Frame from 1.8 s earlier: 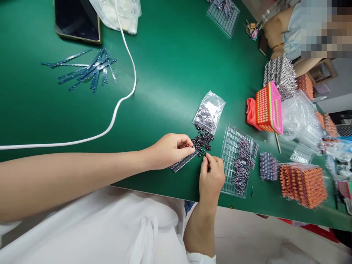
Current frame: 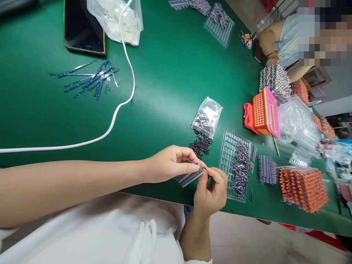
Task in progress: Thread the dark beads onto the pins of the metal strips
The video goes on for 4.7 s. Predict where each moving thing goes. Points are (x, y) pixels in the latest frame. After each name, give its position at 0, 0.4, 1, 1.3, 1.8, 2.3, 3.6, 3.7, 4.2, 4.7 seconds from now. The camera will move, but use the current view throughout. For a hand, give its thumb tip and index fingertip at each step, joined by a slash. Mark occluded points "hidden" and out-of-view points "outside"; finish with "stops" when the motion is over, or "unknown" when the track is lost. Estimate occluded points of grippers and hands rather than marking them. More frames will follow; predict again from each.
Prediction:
bunch of patterned metal strips: (189, 177) (191, 176) (193, 173) (190, 170) (190, 171) (190, 173) (186, 179) (184, 180) (181, 183) (181, 182)
right hand: (204, 171)/(206, 171) (205, 170)/(207, 169) (203, 170)/(205, 168) (203, 169)/(206, 166) (204, 170)/(206, 170) (204, 173)/(204, 174) (201, 175)/(201, 176) stops

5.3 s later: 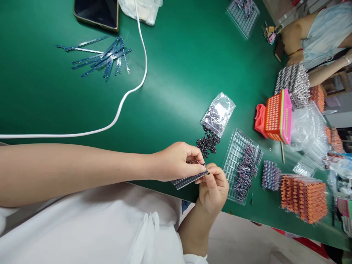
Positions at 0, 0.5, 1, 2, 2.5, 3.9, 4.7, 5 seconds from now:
bunch of patterned metal strips: (188, 180) (188, 180) (186, 180) (184, 181) (185, 180) (192, 174) (191, 168) (187, 158)
small dark bead: (207, 172) (207, 174) (203, 176) (201, 176) (201, 175) hidden hidden hidden
thin metal strip: hidden hidden hidden hidden hidden (214, 172) (256, 180) hidden
left hand: (206, 171)/(202, 173) (206, 171)/(201, 174) (203, 174)/(197, 178) (202, 174)/(196, 181) (203, 173)/(197, 179) (211, 172)/(197, 171) (211, 164)/(198, 162) (207, 148)/(198, 150)
right hand: (209, 173)/(207, 174) (208, 174)/(206, 174) (203, 177)/(204, 175) (201, 177)/(201, 176) (201, 175)/(201, 174) (225, 180)/(220, 178) (256, 192)/(255, 184) (213, 172)/(211, 164)

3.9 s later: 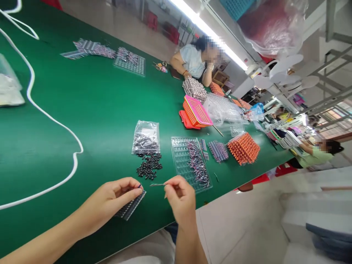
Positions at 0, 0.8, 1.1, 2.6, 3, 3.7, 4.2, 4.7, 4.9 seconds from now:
bunch of patterned metal strips: (131, 205) (130, 200) (121, 194) (125, 192) (125, 193) (131, 201) (133, 202) (132, 203) (130, 204)
thin metal strip: (158, 185) (198, 164) hidden hidden hidden hidden hidden hidden hidden
small dark bead: hidden hidden hidden hidden (154, 177) (152, 182) (153, 183) (148, 185) (151, 186)
left hand: (147, 189)/(141, 197) (145, 183)/(140, 188) (135, 172)/(132, 179) (135, 173)/(133, 179) (135, 175)/(132, 180) (140, 188)/(138, 191) (141, 191)/(139, 193) (140, 191)/(142, 191) (140, 188)/(140, 190)
right hand: (169, 184)/(167, 186) (202, 172)/(200, 167) (161, 184)/(157, 180) (158, 180)/(155, 176) (157, 178)/(155, 177) (155, 183)/(155, 185) (155, 187)/(154, 185) (154, 189)/(148, 187) (154, 188)/(152, 186)

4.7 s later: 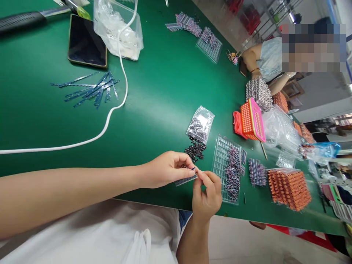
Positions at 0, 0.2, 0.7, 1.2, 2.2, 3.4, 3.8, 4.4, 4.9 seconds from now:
bunch of patterned metal strips: (185, 180) (184, 180) (189, 174) (185, 173) (185, 175) (184, 179) (181, 183) stops
small dark bead: (196, 171) (198, 172) (198, 170) (199, 171) (195, 172) (195, 175) (195, 175) (194, 178) (193, 178)
left hand: (196, 174)/(194, 174) (196, 171)/(193, 171) (195, 173)/(193, 174) (192, 177)/(193, 179) (196, 169)/(191, 171) (195, 171)/(191, 173) (195, 174)/(191, 174) (193, 176)/(190, 178) (193, 175)/(188, 181)
right hand: (199, 177)/(198, 172) (198, 176)/(200, 173) (197, 175)/(200, 171) (198, 175)/(201, 172) (197, 175)/(196, 175) (196, 177)/(196, 176) (196, 177)/(196, 177) (194, 179)/(194, 178) (192, 179)/(193, 177)

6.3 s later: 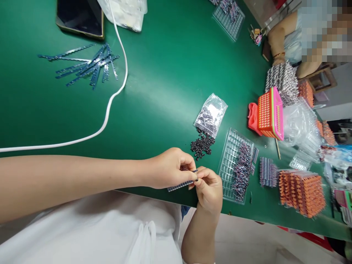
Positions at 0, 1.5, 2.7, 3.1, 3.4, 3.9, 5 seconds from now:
bunch of patterned metal strips: (181, 185) (188, 174) (187, 170) (184, 165) (184, 165) (184, 165) (194, 176)
small dark bead: (196, 180) (198, 171) hidden hidden hidden hidden hidden
thin metal strip: hidden (195, 168) (247, 172) hidden hidden hidden hidden
small dark bead: hidden hidden hidden hidden hidden (200, 158) (205, 166)
left hand: (197, 178)/(190, 183) (199, 171)/(194, 175) (203, 165)/(194, 166) (200, 155)/(192, 156) (200, 157)/(192, 158) (200, 157)/(192, 159) (205, 171)/(198, 172)
right hand: (195, 180)/(196, 178) (201, 174)/(201, 173) (249, 180)/(247, 174) (207, 165)/(203, 159) (204, 165)/(201, 158) (203, 163)/(200, 158) (205, 170)/(207, 168)

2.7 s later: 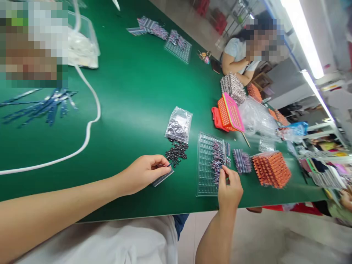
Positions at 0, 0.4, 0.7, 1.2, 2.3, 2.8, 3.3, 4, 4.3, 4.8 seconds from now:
small dark bead: hidden hidden hidden (177, 164) (178, 170) (180, 170) (181, 169) (178, 174) stops
left hand: (174, 169)/(169, 172) (170, 160)/(165, 164) (170, 162)/(165, 166) (170, 163)/(165, 166) (174, 172)/(170, 175) (174, 176)/(171, 178) (172, 181)/(174, 183) (175, 171)/(172, 172) stops
right hand: (221, 171)/(220, 166) (183, 169)/(179, 165) (181, 169)/(178, 164) (180, 168)/(177, 164) (180, 173)/(180, 170) (180, 173)/(180, 172) (181, 174)/(181, 172) (179, 177)/(179, 177) stops

